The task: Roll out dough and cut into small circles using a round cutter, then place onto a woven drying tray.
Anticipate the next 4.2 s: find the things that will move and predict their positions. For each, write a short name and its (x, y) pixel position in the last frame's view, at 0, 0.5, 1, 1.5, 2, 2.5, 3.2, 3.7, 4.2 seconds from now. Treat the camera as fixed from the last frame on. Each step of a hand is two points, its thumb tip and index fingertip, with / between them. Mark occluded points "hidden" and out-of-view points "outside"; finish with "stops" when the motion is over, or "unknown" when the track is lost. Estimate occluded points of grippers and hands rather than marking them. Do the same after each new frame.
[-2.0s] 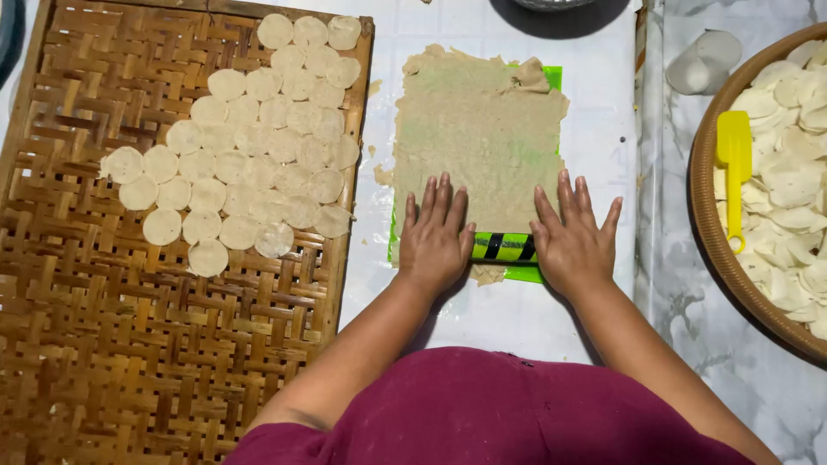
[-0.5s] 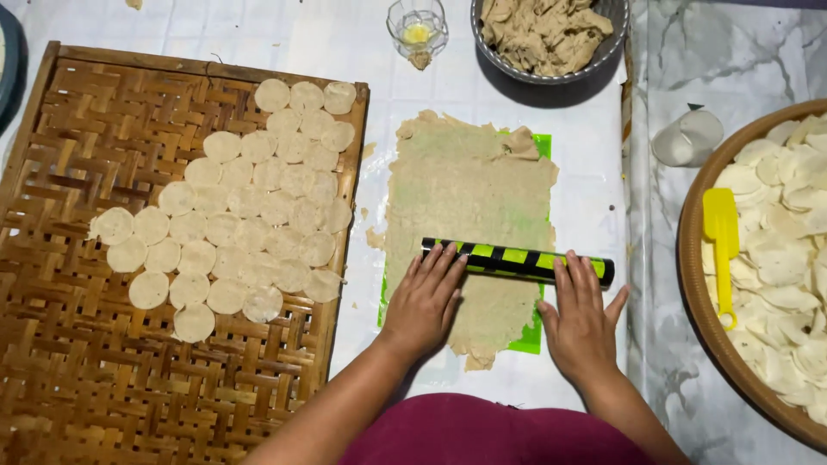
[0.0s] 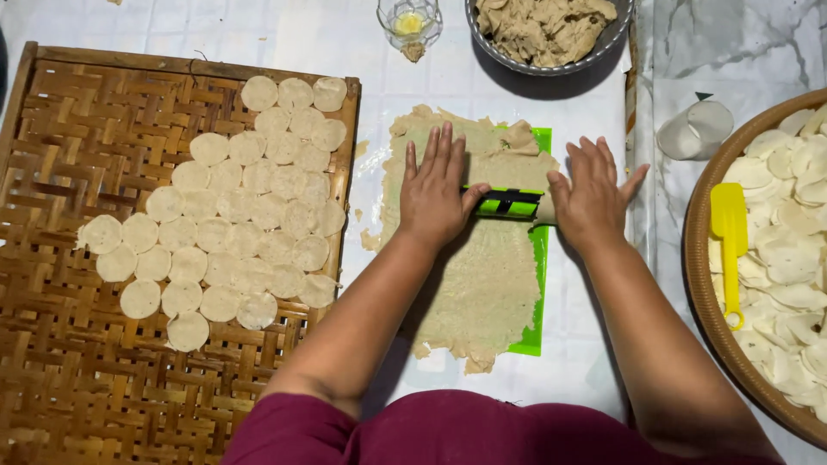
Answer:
green and black striped rolling pin: (509, 204) (512, 205) (515, 249) (508, 242) (510, 164) (507, 165) (511, 124) (507, 115) (519, 91)
left hand: (489, 184)/(462, 139) (478, 202)/(467, 164) (470, 236)/(465, 195) (448, 256)/(449, 215) (476, 136)/(459, 108) (475, 136)/(454, 98) (475, 88)/(452, 52) (497, 95)/(462, 63) (474, 131)/(457, 97)
right hand: (551, 172)/(570, 149) (576, 202)/(577, 175) (569, 254)/(581, 221) (562, 281)/(563, 241) (535, 158)/(571, 134) (534, 158)/(568, 121) (545, 90)/(566, 77) (530, 106)/(563, 84) (724, 259)/(749, 248)

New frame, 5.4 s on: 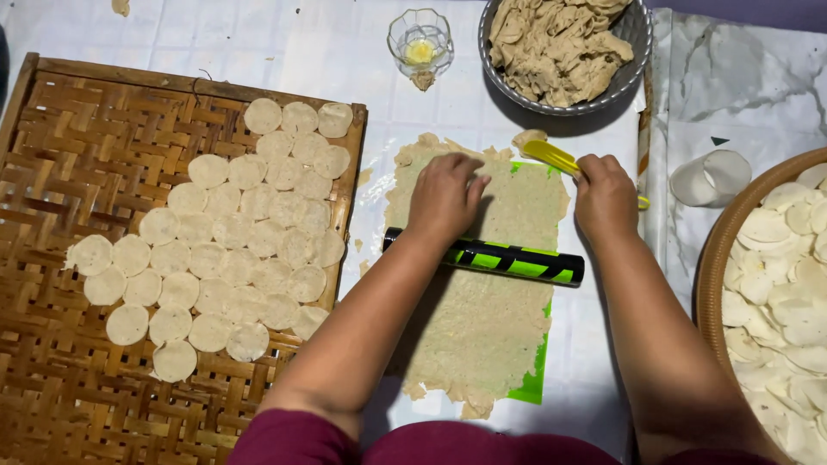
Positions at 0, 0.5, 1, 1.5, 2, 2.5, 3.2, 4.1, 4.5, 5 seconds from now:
green and black striped rolling pin: (483, 256) (483, 256) (483, 256) (483, 256) (494, 323) (500, 319) (502, 320) (487, 387) (490, 387) (498, 313)
yellow plastic spatula: (574, 168) (617, 233) (624, 346) (632, 341) (614, 322) stops
torn strip of dough: (529, 138) (527, 146) (534, 355) (535, 408) (535, 408) hidden hidden hidden hidden hidden
left hand: (484, 183)/(480, 168) (522, 150)/(512, 148) (522, 352)/(524, 335) (522, 338)/(530, 304) (493, 353)/(507, 314) (513, 331)/(507, 289) (511, 324)/(511, 281) (460, 399)/(455, 349) (441, 402)/(450, 381) (480, 301)/(469, 258)
right hand: (581, 179)/(580, 173) (626, 246)/(626, 244) (634, 377)/(639, 365) (627, 376)/(643, 356) (591, 359)/(596, 338) (556, 311)/(577, 277) (550, 319)/(573, 280) (530, 413)/(556, 372) (548, 442)/(551, 402) (534, 310)/(562, 279)

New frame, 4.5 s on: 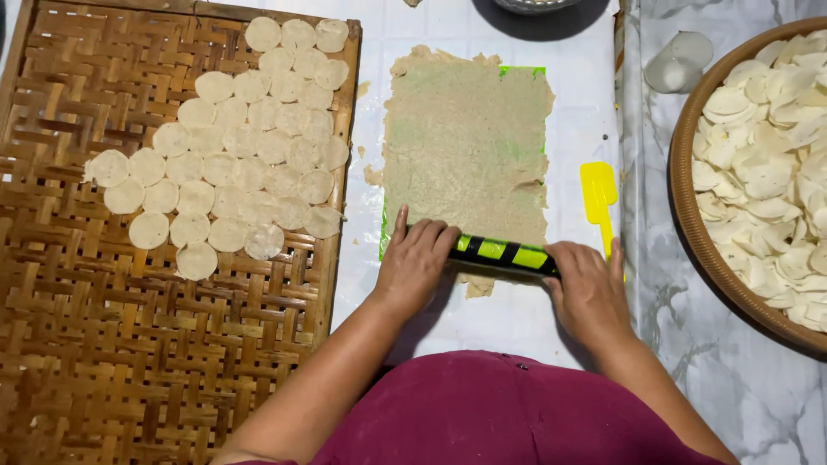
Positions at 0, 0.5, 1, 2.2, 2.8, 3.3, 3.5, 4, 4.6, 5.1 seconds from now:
green and black striped rolling pin: (491, 252) (492, 191) (491, 179) (487, 265) (487, 180) (485, 148) (487, 174) (487, 133) (492, 110) (493, 92)
left hand: (448, 253)/(455, 229) (477, 160)/(464, 128) (466, 145)/(455, 110) (436, 281)/(447, 242) (461, 166)/(449, 134) (461, 100)/(450, 75) (455, 152)/(444, 114) (460, 85)/(452, 66) (460, 91)/(447, 61) (457, 86)/(445, 54)
right hand: (546, 285)/(546, 246) (525, 172)/(548, 147) (523, 143)/(539, 115) (525, 285)/(534, 241) (508, 180)/(540, 147) (511, 112)/(536, 87) (514, 177)/(539, 138) (516, 96)/(542, 78) (512, 100)/(543, 71) (504, 99)/(537, 67)

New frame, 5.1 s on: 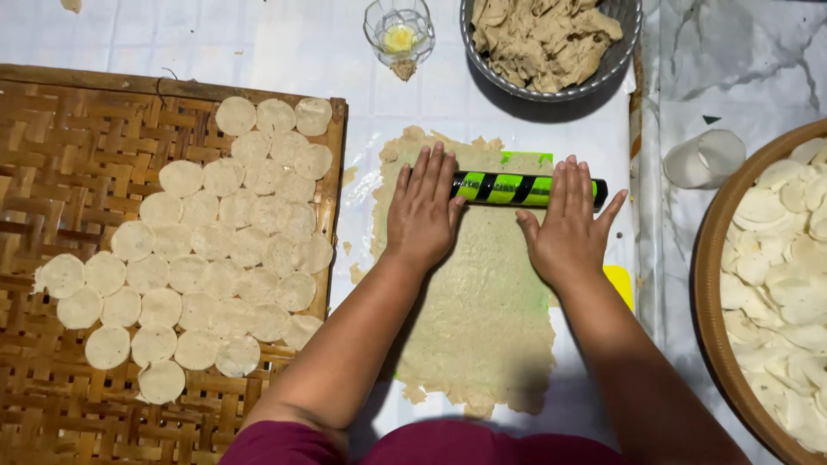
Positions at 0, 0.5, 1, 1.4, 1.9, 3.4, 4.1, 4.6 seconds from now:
green and black striped rolling pin: (507, 189) (508, 171) (505, 145) (502, 188) (499, 180) (441, 229) (443, 181) (449, 123)
left hand: (465, 196)/(451, 154) (465, 162)/(444, 123) (480, 136)/(448, 105) (458, 204)/(454, 159) (472, 143)/(452, 108) (385, 220)/(381, 190) (370, 139)/(349, 98) (401, 79)/(374, 51)
right hand: (520, 209)/(561, 169) (524, 180)/(565, 146) (536, 146)/(552, 119) (549, 221)/(550, 176) (533, 155)/(566, 130) (498, 250)/(483, 213) (451, 196)/(468, 151) (435, 114)/(465, 87)

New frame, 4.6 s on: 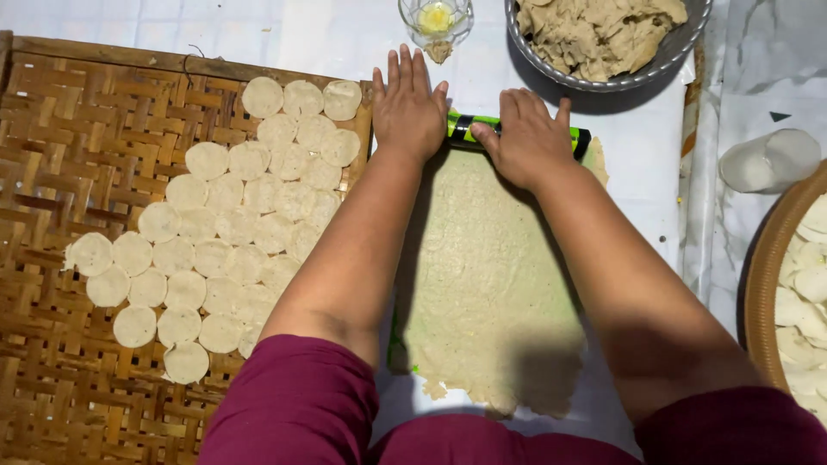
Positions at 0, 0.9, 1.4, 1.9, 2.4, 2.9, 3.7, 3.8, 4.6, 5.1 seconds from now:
green and black striped rolling pin: (488, 132) (483, 288) (494, 340) (506, 349) (493, 415) outside outside outside outside (466, 460)
yellow plastic spatula: (656, 338) (656, 338) (656, 338) (656, 338) (656, 338) (647, 317) (559, 421) (575, 423) (530, 421) (451, 351)
small dough scrap: hidden hidden hidden hidden hidden outside outside outside (483, 437) (460, 374)
left hand: (441, 84)/(413, 54) (434, 229)/(398, 191) (461, 322)/(453, 277) (476, 290)/(457, 244) (459, 422)/(448, 369) (465, 454)/(469, 429) outside/(506, 442) outside/(507, 446) outside/(476, 445) outside/(448, 438)
right hand: (476, 123)/(507, 94) (519, 298)/(531, 251) (526, 329)/(538, 287) (551, 307)/(564, 272) (528, 422)/(545, 372) (651, 350)/(667, 312) (562, 434)/(561, 423) (582, 441)/(586, 424) (530, 440)/(533, 430) (456, 377)/(433, 344)

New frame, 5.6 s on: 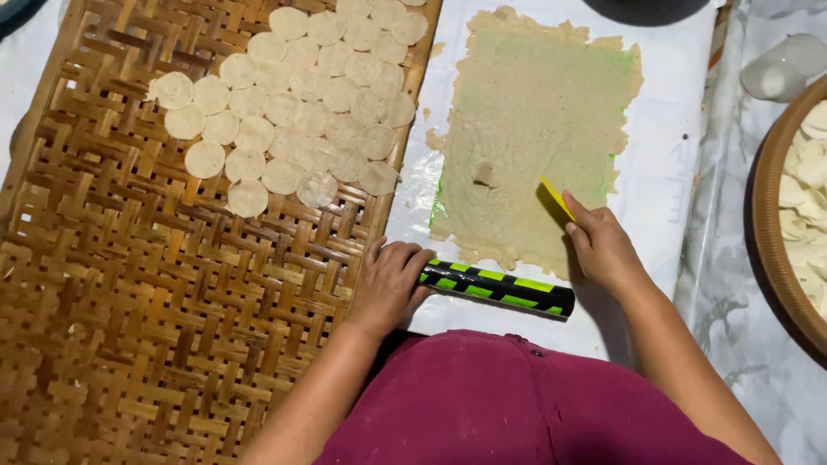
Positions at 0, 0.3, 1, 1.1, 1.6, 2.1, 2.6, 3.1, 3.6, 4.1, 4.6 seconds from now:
green and black striped rolling pin: (478, 283) (487, 285) (468, 277) (467, 277) (471, 247) (511, 203) (506, 199) (509, 188) (506, 226) (505, 155) (498, 188)
yellow plastic spatula: (563, 208) (627, 209) stops
small dough scrap: (485, 174) (485, 174) (445, 180) (430, 197) (432, 197) hidden hidden hidden hidden hidden hidden
left hand: (430, 290)/(431, 254) (438, 290)/(440, 254) (437, 285)/(438, 251) (438, 283)/(439, 249) (432, 255)/(438, 217) (442, 159)/(440, 133) (435, 157)/(427, 125) (436, 134)/(431, 105) (424, 217)/(425, 179) (453, 96)/(441, 69) (434, 168)/(435, 136)
right hand: (570, 228)/(565, 198) (592, 219)/(608, 191) (448, 183)/(450, 178) (433, 202)/(436, 187) (464, 277)/(460, 225) (479, 186)/(487, 154) (470, 185)/(489, 151) (476, 158)/(495, 131) (493, 243)/(473, 208) (485, 104)/(498, 82) (498, 158)/(512, 129)

